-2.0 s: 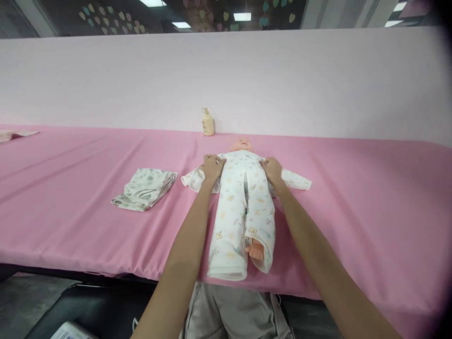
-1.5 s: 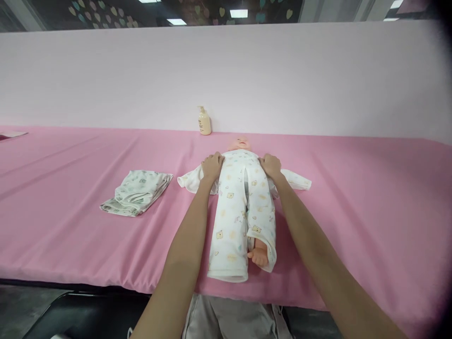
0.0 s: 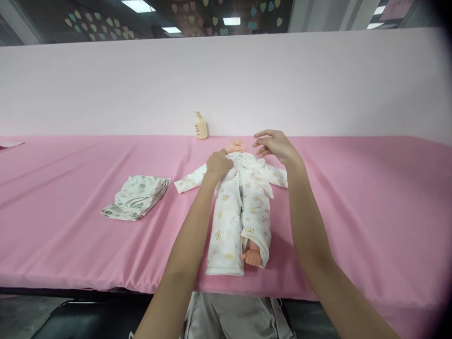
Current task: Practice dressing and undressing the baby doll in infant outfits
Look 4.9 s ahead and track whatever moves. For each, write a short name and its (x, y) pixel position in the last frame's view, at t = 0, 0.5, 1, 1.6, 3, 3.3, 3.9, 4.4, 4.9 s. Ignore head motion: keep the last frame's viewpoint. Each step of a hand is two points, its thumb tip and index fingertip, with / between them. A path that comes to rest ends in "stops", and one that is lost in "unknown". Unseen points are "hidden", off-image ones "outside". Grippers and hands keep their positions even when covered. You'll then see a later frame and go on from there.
left hand: (230, 162)/(228, 157) (235, 155)/(237, 155) (231, 150)/(228, 154) (243, 153)/(242, 152) (236, 153)/(240, 151) (236, 152)/(240, 150) (239, 150)/(238, 148) (237, 153)/(239, 147) (237, 151)/(242, 146)
right hand: (257, 142)/(255, 138) (241, 155)/(244, 159) (247, 156)/(248, 156) (244, 151)/(244, 154) (244, 154)/(242, 155) (242, 153)/(241, 153) (237, 154)/(241, 155) (241, 154)/(242, 153) (244, 151)/(242, 151)

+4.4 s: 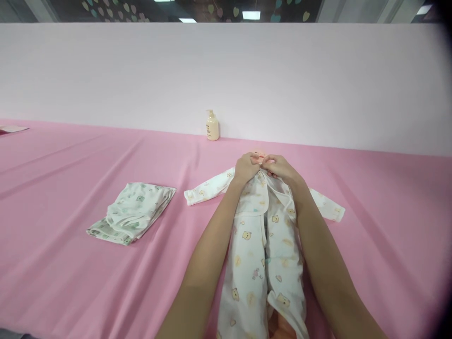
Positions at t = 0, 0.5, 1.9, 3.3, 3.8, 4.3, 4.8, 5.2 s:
left hand: (256, 166)/(259, 158) (258, 164)/(264, 158) (252, 174)/(258, 176) (258, 175)/(262, 166) (262, 171)/(261, 169) (260, 175)/(263, 165) (259, 173)/(262, 163) (263, 190)/(268, 190)
right hand: (262, 169)/(262, 167) (265, 164)/(262, 164) (261, 179)/(271, 181) (268, 173)/(260, 164) (267, 176)/(259, 164) (267, 179)/(259, 165) (265, 171)/(263, 165) (270, 196)/(273, 194)

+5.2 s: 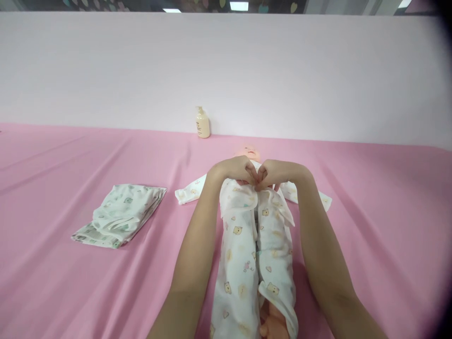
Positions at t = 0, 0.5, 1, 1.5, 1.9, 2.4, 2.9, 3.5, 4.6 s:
left hand: (253, 185)/(258, 185) (253, 180)/(255, 177) (255, 178)/(255, 164) (253, 177)/(254, 163) (252, 177)/(254, 164) (253, 176)/(254, 162) (251, 183)/(250, 175) (247, 188)/(245, 192) (251, 189)/(246, 195)
right hand: (261, 191)/(263, 189) (265, 181)/(260, 175) (263, 178)/(258, 167) (258, 180)/(254, 167) (260, 176)/(256, 163) (261, 179)/(253, 166) (250, 187)/(247, 176) (256, 190)/(255, 186) (257, 191)/(262, 187)

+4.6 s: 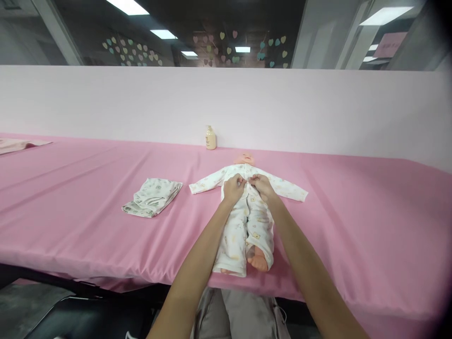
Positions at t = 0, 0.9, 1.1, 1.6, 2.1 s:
left hand: (244, 181)/(241, 185) (244, 182)/(242, 179) (245, 182)/(242, 179) (244, 183)/(244, 181) (246, 203)/(244, 186)
right hand: (248, 182)/(252, 180) (248, 183)/(249, 181) (250, 183)/(250, 182) (251, 180)/(248, 179) (248, 196)/(246, 185)

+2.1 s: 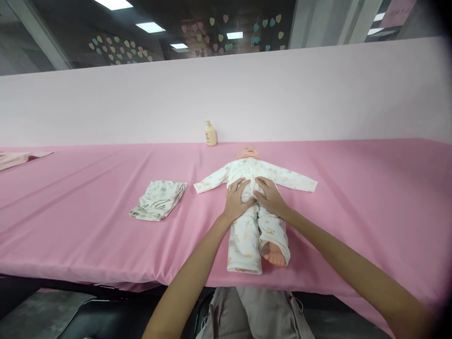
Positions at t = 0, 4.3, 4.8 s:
left hand: (253, 198)/(250, 181) (238, 192)/(236, 201) (238, 192)/(235, 201)

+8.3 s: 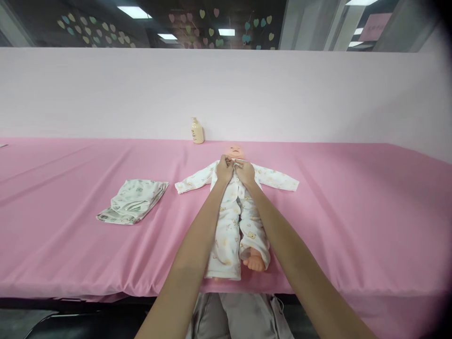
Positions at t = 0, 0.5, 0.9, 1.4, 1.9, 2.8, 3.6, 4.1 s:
left hand: (232, 162)/(231, 161) (232, 162)/(233, 162) (230, 163)/(232, 165) (232, 168)/(234, 169) (232, 167)/(234, 168) (232, 179)/(234, 179) (234, 180)/(235, 180) (236, 183)/(237, 180)
right hand: (236, 165)/(232, 162) (236, 165)/(231, 161) (241, 166)/(237, 166) (239, 170)/(238, 170) (239, 168)/(238, 170) (236, 173)/(237, 177) (242, 180)/(239, 175) (239, 177)/(236, 172)

